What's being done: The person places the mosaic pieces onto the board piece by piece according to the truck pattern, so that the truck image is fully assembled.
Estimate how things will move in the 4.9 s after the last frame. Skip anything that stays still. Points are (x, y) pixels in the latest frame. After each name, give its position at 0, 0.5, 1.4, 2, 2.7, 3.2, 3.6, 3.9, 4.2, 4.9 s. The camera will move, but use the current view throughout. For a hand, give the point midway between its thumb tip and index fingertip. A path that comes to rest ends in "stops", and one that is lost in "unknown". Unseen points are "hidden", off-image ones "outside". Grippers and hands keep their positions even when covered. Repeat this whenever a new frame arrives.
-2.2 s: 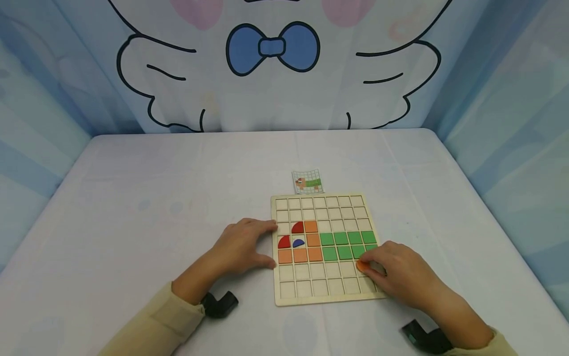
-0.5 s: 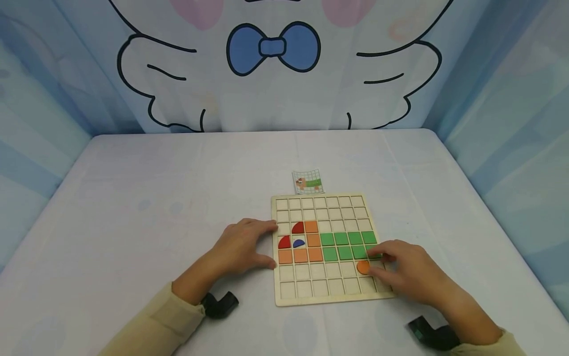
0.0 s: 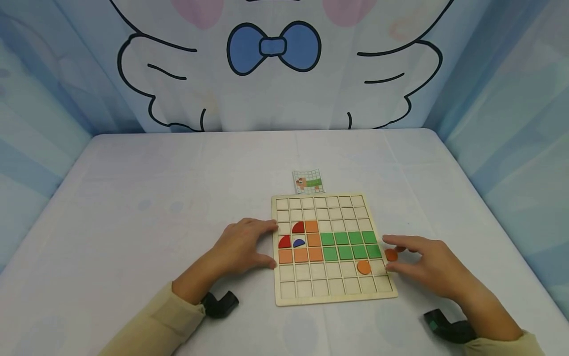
orange round mosaic piece: (391, 255) (391, 255) (390, 253) (390, 251) (392, 247) (379, 250) (357, 257) (345, 260) (335, 264) (315, 269)
right hand: (384, 252) (393, 249) (390, 250) (388, 248) (390, 245) (377, 249) (355, 256) (343, 259) (333, 263) (314, 265)

